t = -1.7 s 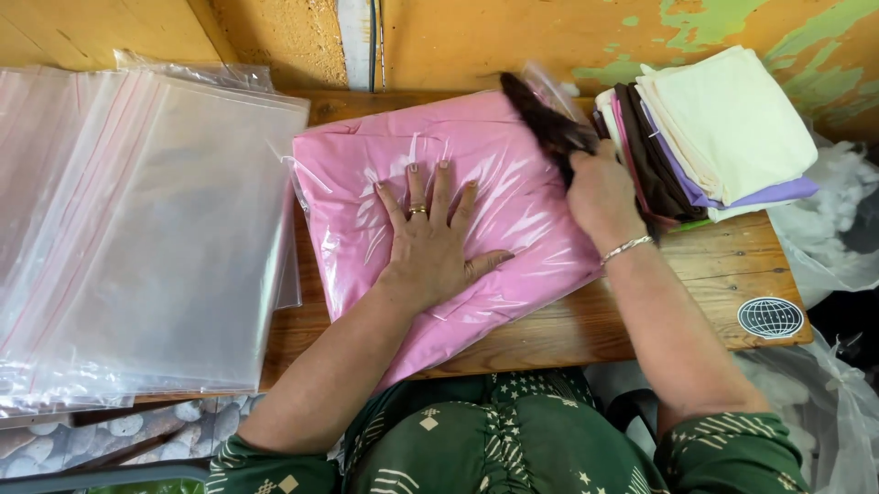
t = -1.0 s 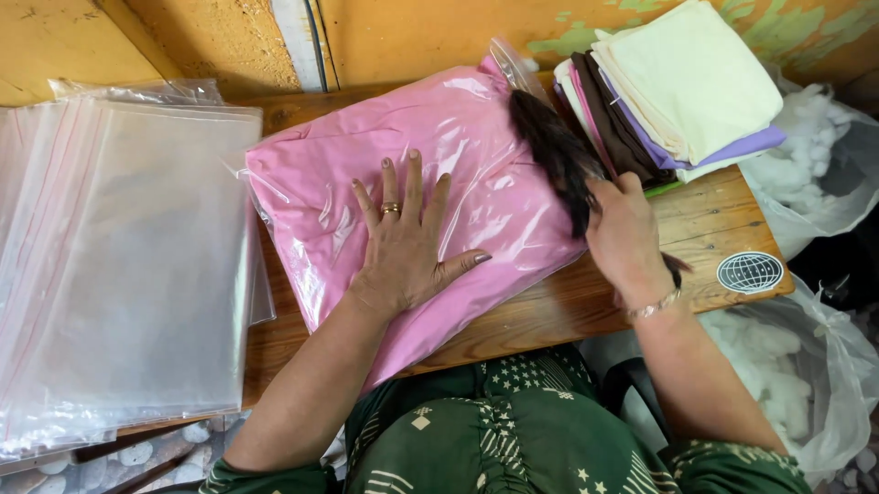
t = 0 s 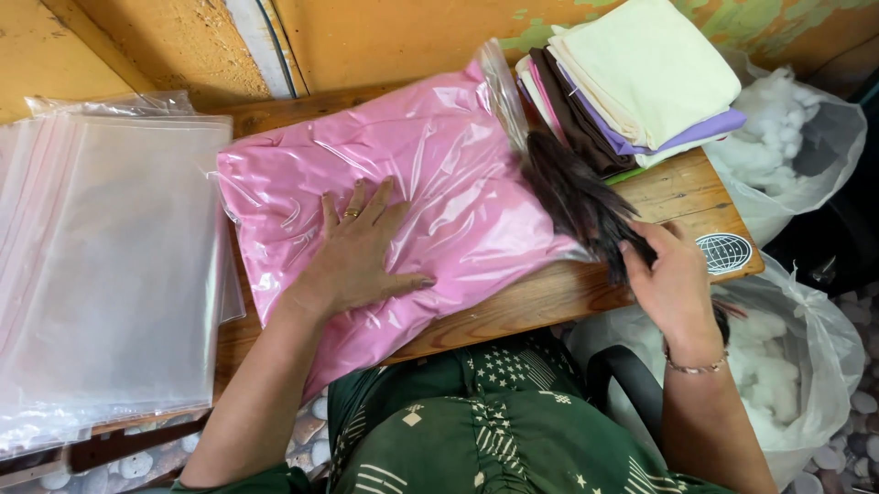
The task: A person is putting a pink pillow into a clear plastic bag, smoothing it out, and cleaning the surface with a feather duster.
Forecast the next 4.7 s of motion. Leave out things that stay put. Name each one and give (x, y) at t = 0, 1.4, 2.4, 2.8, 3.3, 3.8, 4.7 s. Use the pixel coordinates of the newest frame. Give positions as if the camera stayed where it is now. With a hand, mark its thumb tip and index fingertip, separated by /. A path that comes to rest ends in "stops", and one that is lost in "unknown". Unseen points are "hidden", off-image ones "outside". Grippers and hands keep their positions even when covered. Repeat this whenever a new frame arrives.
pink pillow in clear plastic bag: (391, 213) (404, 254) (406, 256) (401, 90) (416, 210) stops
dark feather duster: (597, 217) (544, 149) (598, 331) (540, 201) (623, 342) (628, 188) (392, 192)
left hand: (435, 286)/(411, 204) (478, 307)/(452, 226) (383, 211)/(349, 160) (374, 90)/(418, 90) (423, 250)/(391, 189) (436, 249)/(406, 186) (434, 264)/(403, 198)
right hand: (628, 242)/(631, 221) (558, 174)/(549, 161) (677, 338)/(643, 317) (591, 230)/(561, 199) (694, 355)/(669, 329) (620, 256)/(623, 224) (446, 215)/(418, 195)

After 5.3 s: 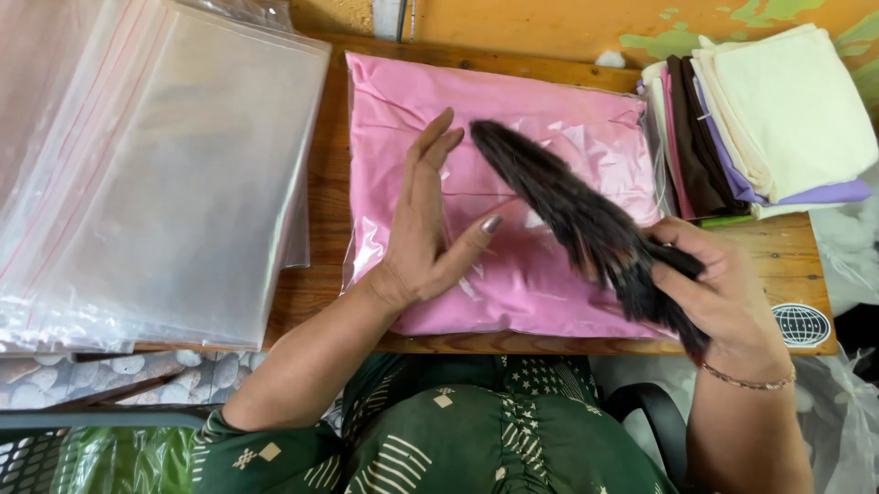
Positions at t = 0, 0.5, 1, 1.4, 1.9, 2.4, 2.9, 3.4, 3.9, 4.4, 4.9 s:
pink pillow in clear plastic bag: (505, 203) (505, 203) (505, 203) (523, 208) (534, 201) (532, 200) (527, 208) (514, 233) (520, 212) (569, 336) (557, 317)
dark feather duster: (597, 233) (593, 212) (592, 188) (546, 168) (476, 287) (499, 255) (639, 191) (709, 178) (667, 190) (698, 196) (614, 175)
left hand: (487, 215)/(466, 133) (459, 212)/(459, 196) (590, 387)/(633, 362) (522, 262)/(502, 192) (506, 311)/(461, 198) (520, 295)/(483, 190) (543, 343)/(544, 278) (402, 295)/(451, 243) (481, 248)/(497, 228) (500, 332)/(504, 209) (532, 362)/(524, 274)
right hand: (649, 260)/(634, 248) (731, 244)/(763, 213) (606, 290)/(637, 212) (629, 286)/(615, 242) (588, 333)/(563, 298) (608, 332)/(595, 295) (711, 298)/(707, 269) (765, 295)/(773, 274) (725, 300)/(730, 276) (751, 316)/(753, 289) (701, 277)/(680, 237)

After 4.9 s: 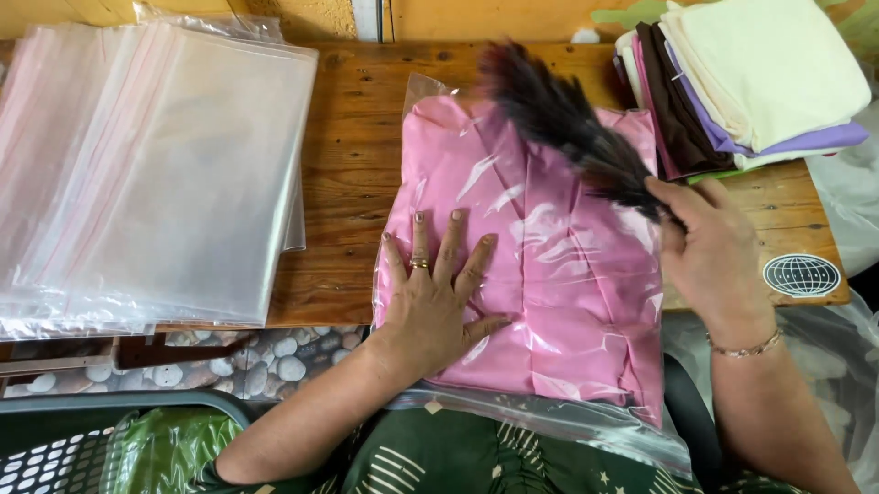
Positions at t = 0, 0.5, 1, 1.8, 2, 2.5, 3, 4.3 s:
pink pillow in clear plastic bag: (525, 268) (522, 259) (521, 234) (490, 145) (491, 148) (477, 161) (482, 155) (475, 98)
dark feather duster: (577, 134) (638, 125) (574, 140) (464, 140) (640, 112) (575, 135) (534, 152) (733, 95)
left hand: (511, 319)/(492, 232) (484, 276)/(463, 197) (429, 219)/(432, 183) (484, 227)/(449, 172) (498, 246)/(453, 172) (476, 236)/(442, 166) (469, 235)/(439, 178) (330, 197)/(348, 187)
right hand: (673, 223)/(647, 186) (686, 214)/(685, 211) (640, 248)/(649, 197) (574, 226)/(556, 186) (679, 221)/(678, 187) (643, 256)/(638, 215) (625, 262)/(604, 218) (713, 236)/(716, 193)

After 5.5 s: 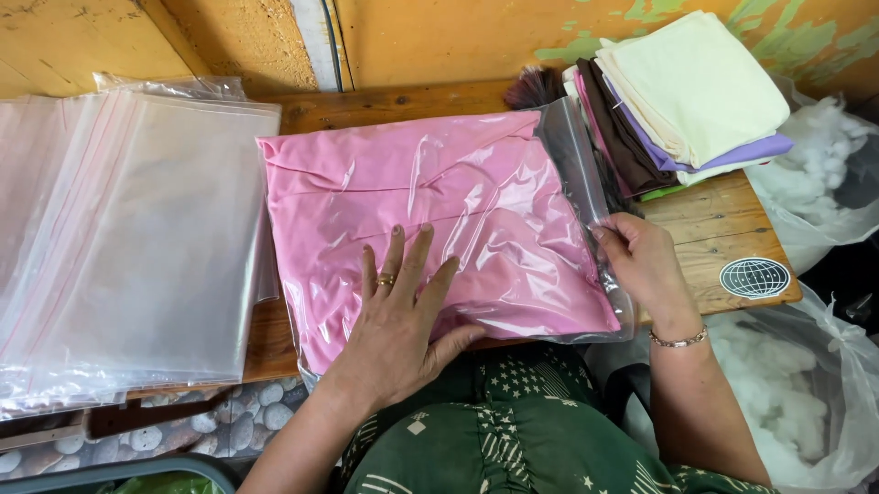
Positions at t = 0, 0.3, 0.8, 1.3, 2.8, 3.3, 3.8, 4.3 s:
left hand: (481, 332)/(456, 258) (477, 299)/(431, 218) (484, 300)/(437, 219) (475, 313)/(437, 242) (469, 189)/(440, 141) (469, 187)/(441, 141) (468, 184)/(440, 139) (442, 180)/(431, 162)
right hand: (600, 232)/(593, 231) (619, 217)/(613, 203) (617, 291)/(615, 287) (614, 290)/(613, 290) unknown

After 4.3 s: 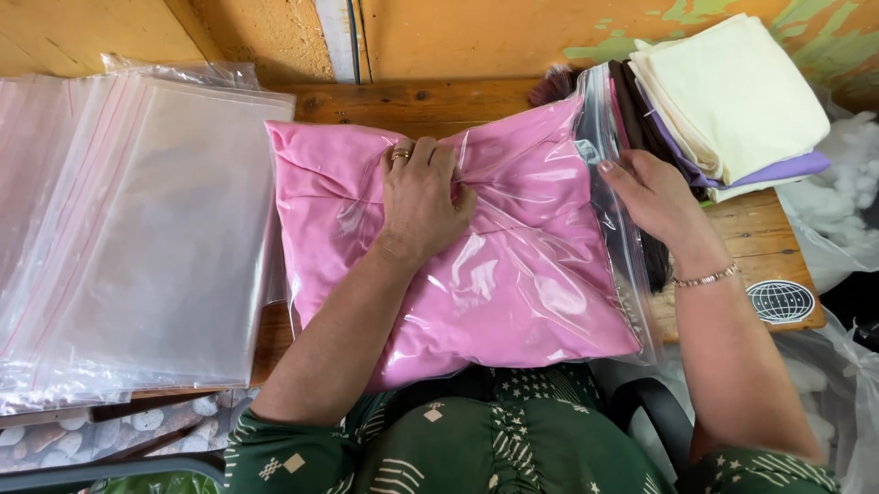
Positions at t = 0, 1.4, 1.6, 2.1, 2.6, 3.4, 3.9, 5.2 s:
pink pillow in clear plastic bag: (456, 244) (454, 244) (453, 241) (448, 240) (452, 239) (441, 260) (441, 250) (441, 252)
left hand: (464, 187)/(453, 168) (483, 186)/(459, 144) (483, 184)/(461, 140) (484, 185)/(460, 141) (479, 186)/(455, 143) (493, 239)/(451, 181) (492, 229)/(449, 170) (413, 193)/(388, 137)
right hand: (605, 162)/(610, 167) (603, 85)/(601, 89) (584, 175)/(598, 187) (636, 300)/(644, 314) (658, 348)/(664, 368) (478, 234)/(488, 172) (473, 221)/(490, 159) (529, 340)/(517, 298)

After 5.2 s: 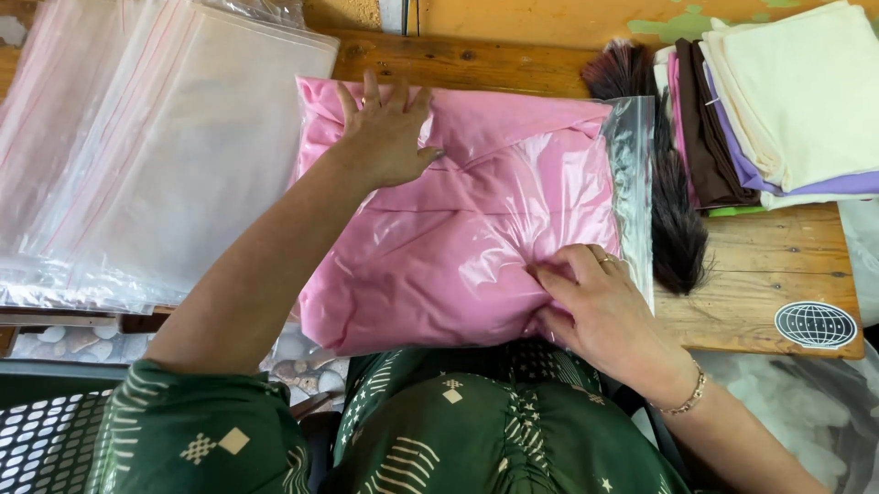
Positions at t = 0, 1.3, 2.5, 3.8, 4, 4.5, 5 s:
pink pillow in clear plastic bag: (464, 217) (513, 168) (449, 189) (438, 187) (438, 184) (437, 169) (432, 172)
dark feather duster: (668, 172) (668, 172) (668, 172) (654, 149) (664, 150) (437, 251) (455, 183)
left hand: (445, 153)/(428, 90) (505, 191)/(480, 124) (426, 235)/(427, 181) (494, 285)/(471, 203) (511, 279)/(479, 189) (481, 339)/(423, 215) (490, 321)/(433, 209)
right hand: (540, 318)/(535, 274) (527, 205)/(560, 138) (558, 298)/(546, 272) (656, 218)/(691, 199) (695, 237)/(702, 226) (558, 288)/(518, 257) (569, 265)/(545, 228)

